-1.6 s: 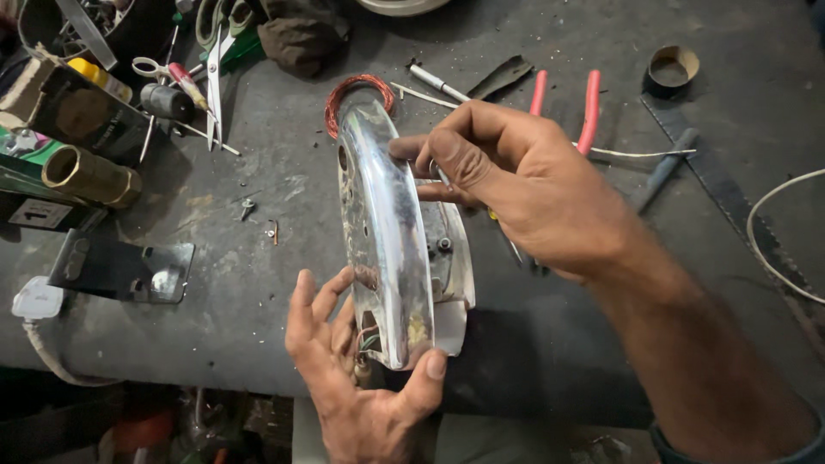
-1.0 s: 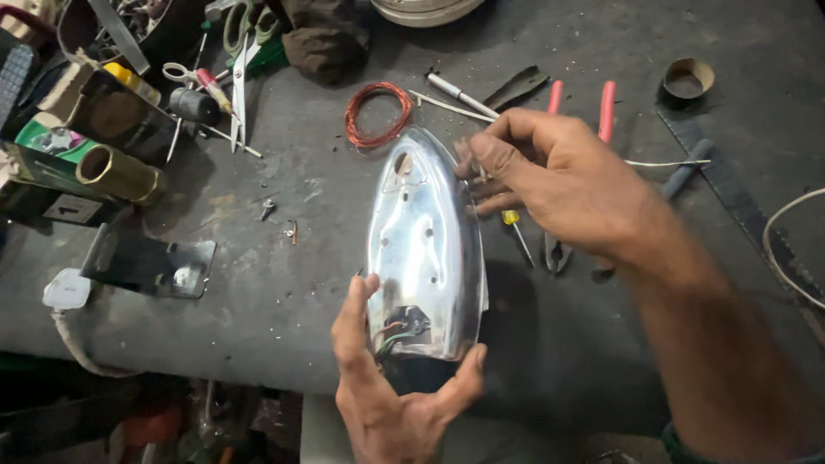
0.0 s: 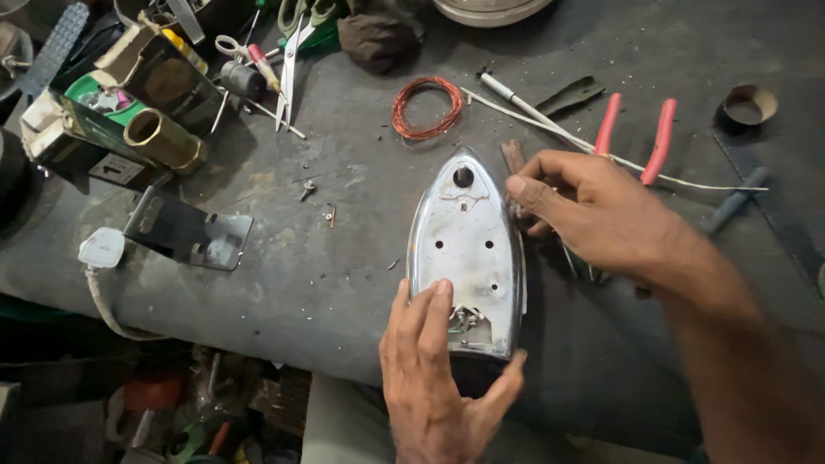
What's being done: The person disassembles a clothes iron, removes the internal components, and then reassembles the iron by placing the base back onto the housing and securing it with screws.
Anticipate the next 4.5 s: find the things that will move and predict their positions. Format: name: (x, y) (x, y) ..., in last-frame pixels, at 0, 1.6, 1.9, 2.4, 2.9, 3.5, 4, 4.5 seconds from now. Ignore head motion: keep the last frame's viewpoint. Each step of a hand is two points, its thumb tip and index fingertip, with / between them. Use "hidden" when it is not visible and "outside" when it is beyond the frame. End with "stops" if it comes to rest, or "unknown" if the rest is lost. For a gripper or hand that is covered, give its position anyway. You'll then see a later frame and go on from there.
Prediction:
chrome iron housing: (465, 255) (502, 315) (502, 296) (469, 258) (463, 247) stops
small metal screw: (511, 201) (528, 295) (512, 266) (490, 258) (485, 243) (492, 243) stops
left hand: (515, 358)/(438, 287) (474, 369)/(456, 353) (474, 366)/(454, 351) (464, 326)/(459, 317) (512, 347)/(448, 297) (512, 352)/(450, 300) stops
right hand: (513, 186)/(515, 205) (547, 287)/(543, 271) (533, 266)/(524, 255) (513, 266)/(498, 250) (504, 258)/(488, 240) (510, 255)/(500, 240) (495, 259)/(494, 244) (497, 265)/(496, 245)

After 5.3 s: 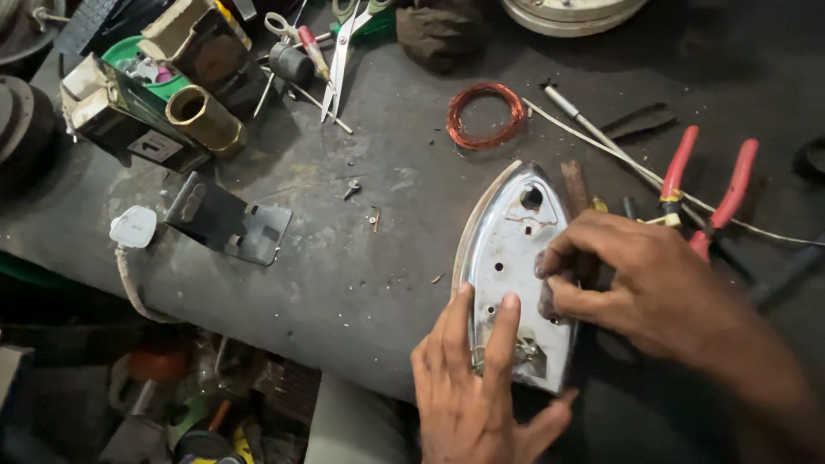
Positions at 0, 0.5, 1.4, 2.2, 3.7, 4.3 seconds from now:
chrome iron housing: (521, 277) (537, 285) (543, 288) (533, 277) (511, 264) (506, 294)
small metal screw: (543, 273) (582, 209) (579, 221) (604, 218) (575, 268) (548, 214)
left hand: (566, 398)/(509, 298) (585, 396)/(514, 288) (589, 405)/(494, 311) (532, 241)/(477, 211) (508, 256)/(474, 222) (498, 244)/(470, 199)
right hand: (550, 297)/(547, 263) (605, 209)/(586, 196) (587, 195)/(590, 193) (616, 190)/(602, 205) (591, 241)/(590, 244) (559, 194)/(559, 199)

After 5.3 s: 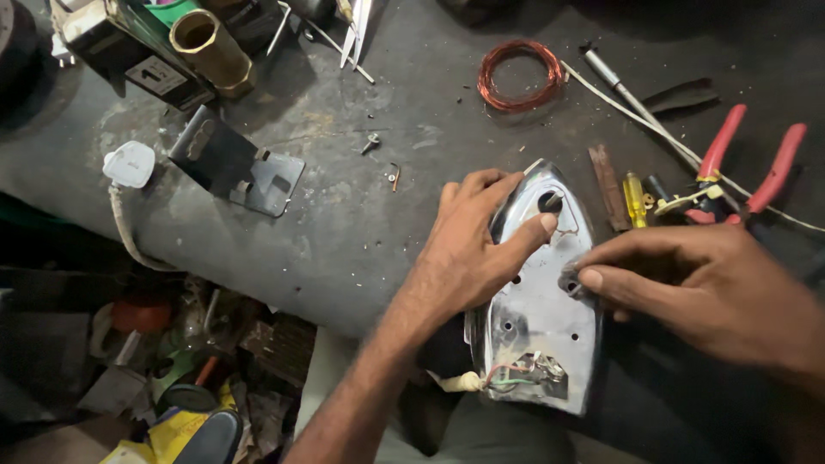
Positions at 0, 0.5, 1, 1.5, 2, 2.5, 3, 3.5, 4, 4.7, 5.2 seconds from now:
small metal screw: (575, 277) (569, 291) (564, 285) (565, 288) (565, 287) (567, 283) (568, 286) (565, 282) (571, 288) (569, 265) (590, 239)
left hand: (549, 226)/(517, 179) (548, 226)/(516, 181) (547, 225)/(516, 183) (547, 227)/(515, 182) (549, 227)/(516, 180) (550, 226)/(516, 180) (547, 227)/(515, 179) (549, 229)/(515, 181) (551, 237)/(524, 183) (567, 231)/(534, 180) (562, 226)/(529, 169)
right hand: (596, 286)/(588, 274) (590, 314)/(565, 290) (580, 307)/(567, 286) (587, 309)/(571, 284) (589, 311)/(575, 287) (575, 309)/(582, 282) (586, 322)/(579, 284) (576, 307)/(579, 276) (604, 318)/(588, 287) (582, 278)/(582, 258) (606, 250)/(604, 233)

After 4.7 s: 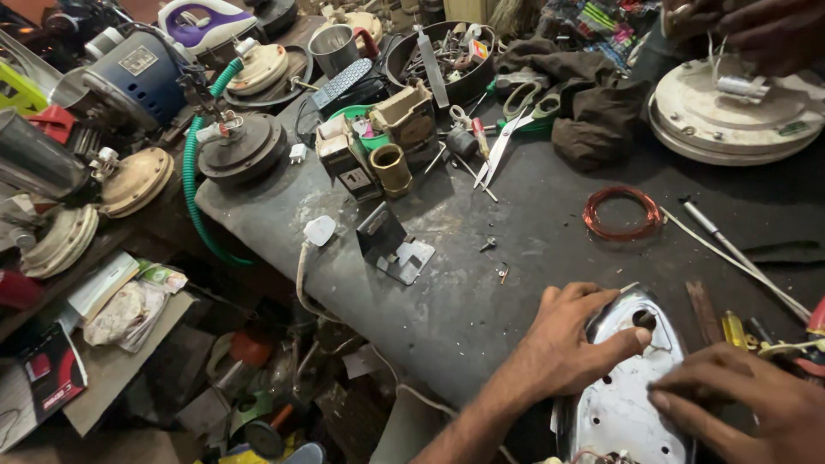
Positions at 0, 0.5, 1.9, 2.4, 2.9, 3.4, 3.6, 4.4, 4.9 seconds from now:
chrome iron housing: (632, 393) (625, 400) (655, 403) (655, 403) (625, 386) (633, 428) (638, 427) (635, 444) (629, 443)
small metal screw: (652, 391) (669, 362) (684, 360) (696, 337) (726, 430) outside outside outside outside
left hand: (642, 344)/(615, 300) (637, 339)/(609, 289) (669, 363)/(675, 353) (648, 350)/(636, 310) (603, 436)/(567, 330) (567, 403)/(565, 349) (567, 381)/(569, 336) (564, 389)/(578, 360) (570, 420)/(602, 384)
right hand: (666, 407)/(666, 386) (685, 374)/(685, 360) (706, 383)/(689, 344) (718, 364)/(704, 323) (731, 453)/(727, 438) outside outside outside outside

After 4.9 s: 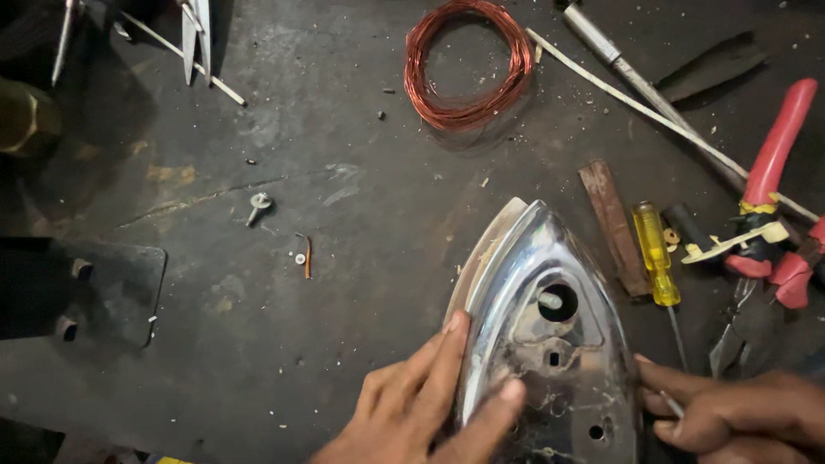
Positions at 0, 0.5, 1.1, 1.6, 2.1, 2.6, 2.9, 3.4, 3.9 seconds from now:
chrome iron housing: (552, 361) (563, 354) (613, 361) (615, 340) (570, 355) (558, 353) (557, 356) (536, 352) (542, 376)
small metal screw: (672, 405) (684, 398) hidden hidden (707, 409) (699, 402) (692, 412) (664, 399) (604, 389)
left hand: (484, 435)/(518, 383) (474, 428)/(499, 393) (455, 405)/(452, 363) (460, 387)/(461, 343) (498, 428)/(487, 379) (494, 412)/(510, 392) (506, 409)/(519, 391) (481, 407)/(510, 384) (463, 443)/(499, 384)
right hand: (704, 439)/(691, 434) (705, 437)/(688, 412) (705, 445)/(686, 395) (704, 444)/(679, 379) (697, 442)/(667, 366) (684, 443)/(652, 362) (681, 445)/(643, 371) (686, 440)/(678, 401) (637, 412)/(612, 382)

